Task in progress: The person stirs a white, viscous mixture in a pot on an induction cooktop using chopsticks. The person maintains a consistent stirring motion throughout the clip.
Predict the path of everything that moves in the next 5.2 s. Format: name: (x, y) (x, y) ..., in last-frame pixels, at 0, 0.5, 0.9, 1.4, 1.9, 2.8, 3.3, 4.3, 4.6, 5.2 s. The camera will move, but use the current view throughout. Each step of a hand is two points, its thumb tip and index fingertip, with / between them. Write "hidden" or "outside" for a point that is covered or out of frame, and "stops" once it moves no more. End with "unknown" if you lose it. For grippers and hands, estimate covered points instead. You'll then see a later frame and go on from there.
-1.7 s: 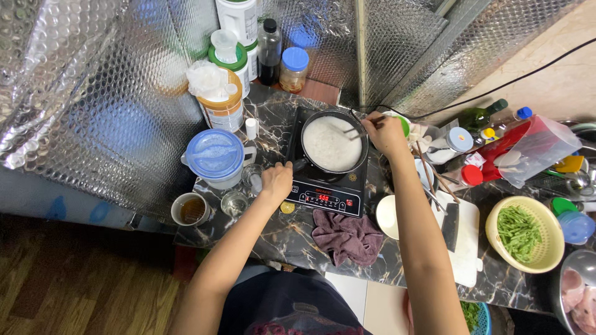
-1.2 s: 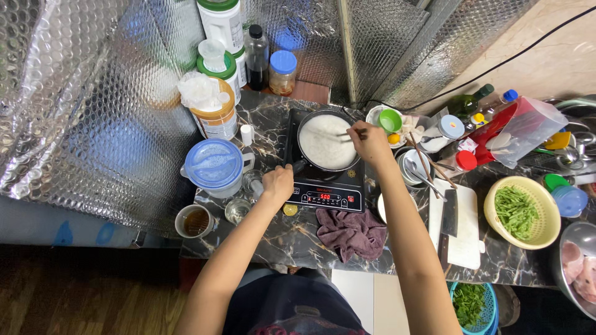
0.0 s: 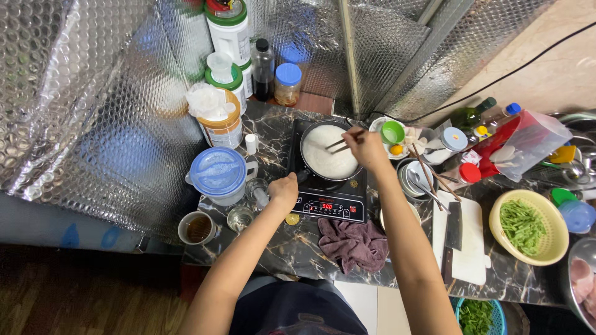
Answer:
pair of dark wooden chopsticks: (346, 142) (363, 138) (361, 134) (374, 141) (358, 149) (351, 154) (342, 141) (349, 151) (348, 152) (353, 150)
right hand: (343, 135)/(347, 135) (368, 124)/(367, 127) (368, 126)/(366, 129) (374, 129)/(377, 133) (353, 146)/(357, 146) (349, 145)/(352, 145) (341, 137)/(343, 137) (353, 148)/(357, 149) (347, 150)/(348, 150) (350, 145)/(353, 146)

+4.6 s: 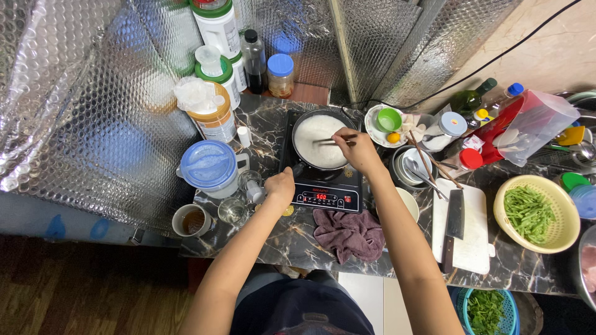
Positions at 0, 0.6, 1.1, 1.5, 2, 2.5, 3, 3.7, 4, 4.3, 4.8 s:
pair of dark wooden chopsticks: (335, 140) (341, 139) (340, 114) (366, 107) (338, 132) (344, 149) (346, 148) (353, 140) (332, 149) (342, 148) (338, 149)
left hand: (286, 181)/(285, 177) (287, 181)/(285, 178) (287, 180)/(286, 176) (288, 181)/(288, 176) (287, 181)/(286, 177) (288, 180)/(287, 177) (289, 180)/(289, 177) (288, 182)/(288, 178) (287, 181)/(287, 178) (285, 182)/(283, 178) (278, 171)/(279, 168)
right hand: (334, 138)/(336, 139) (338, 134)/(341, 134) (342, 108)/(345, 108) (365, 97)/(368, 97) (340, 129)/(341, 129) (345, 146)/(346, 144) (345, 148)/(345, 146) (348, 141)/(350, 140) (333, 147)/(334, 146) (342, 143)/(343, 144) (337, 144)/(338, 143)

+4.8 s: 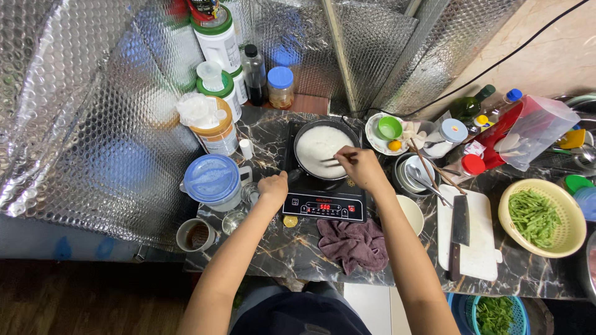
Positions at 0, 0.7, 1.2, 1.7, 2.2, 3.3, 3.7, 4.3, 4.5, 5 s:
pair of dark wooden chopsticks: (339, 161) (374, 137) (354, 144) (341, 148) (339, 150) (332, 150) (355, 126) (336, 145) (342, 144) (343, 150)
right hand: (338, 156)/(339, 155) (376, 126)/(377, 132) (354, 143)/(355, 142) (341, 146)/(345, 146) (335, 151)/(338, 151) (334, 147)/(335, 148) (355, 120)/(358, 119) (338, 144)/(339, 143) (344, 143)/(347, 142) (341, 147)/(345, 148)

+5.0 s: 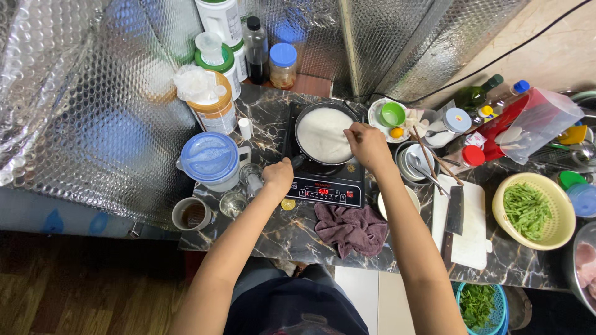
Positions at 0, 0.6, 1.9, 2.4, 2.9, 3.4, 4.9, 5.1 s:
left hand: (285, 170)/(283, 167) (285, 170)/(283, 166) (284, 170)/(282, 167) (283, 167)/(282, 165) (285, 167)/(284, 164) (313, 204)/(307, 190) (262, 216)/(258, 211) (252, 213)/(245, 208)
right hand: (345, 133)/(348, 135) (356, 123)/(356, 133) (338, 130)/(346, 141) (340, 131)/(351, 140) (355, 130)/(357, 130) (353, 128)/(354, 131) (357, 126)/(356, 130) (358, 126)/(357, 131)

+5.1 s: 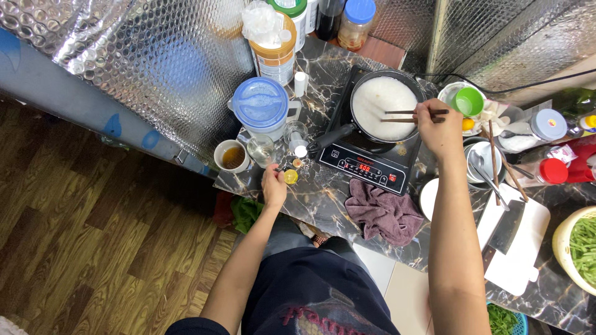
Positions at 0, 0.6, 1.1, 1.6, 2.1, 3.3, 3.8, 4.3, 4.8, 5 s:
pair of dark wooden chopsticks: (414, 115) (415, 116) (414, 119) (405, 110) (408, 107) (441, 109) (421, 111) (397, 118) (396, 127) (400, 110)
yellow lemon half: (290, 176) (284, 171) (279, 167) stops
left hand: (282, 172)/(277, 165) (297, 176)/(297, 161) (304, 173)/(303, 168) (330, 154)/(332, 132) (328, 145)/(320, 135) (322, 141)/(323, 138) stops
right hand: (419, 105)/(417, 111) (419, 106)/(417, 111) (420, 109)/(416, 116) (406, 107)/(406, 105) (404, 104)/(405, 104) (446, 91)/(446, 98) (420, 107)/(422, 107) (398, 117)/(402, 116) (395, 118)/(398, 120) (405, 109)/(404, 110)

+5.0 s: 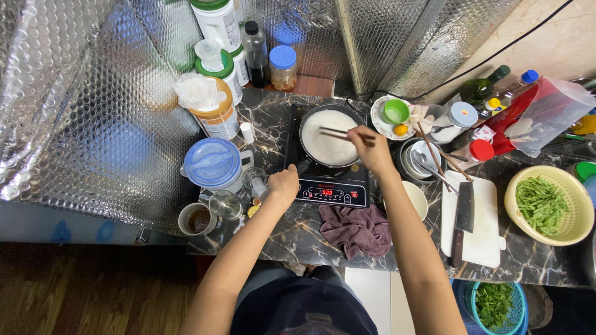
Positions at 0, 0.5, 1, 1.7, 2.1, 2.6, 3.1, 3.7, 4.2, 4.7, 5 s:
pair of dark wooden chopsticks: (346, 135) (360, 117) (357, 125) (371, 123) (355, 155) (330, 149) (331, 138) (330, 146) (328, 148) (331, 134) (330, 141)
right hand: (350, 133)/(350, 134) (364, 107)/(364, 110) (369, 110)/(367, 115) (382, 117)/(380, 120) (360, 146)/(360, 150) (331, 146)/(333, 145) (331, 142)/(333, 139) (331, 145)/(335, 145) (329, 145)/(331, 144) (332, 134)/(334, 134) (332, 135)/(334, 136)

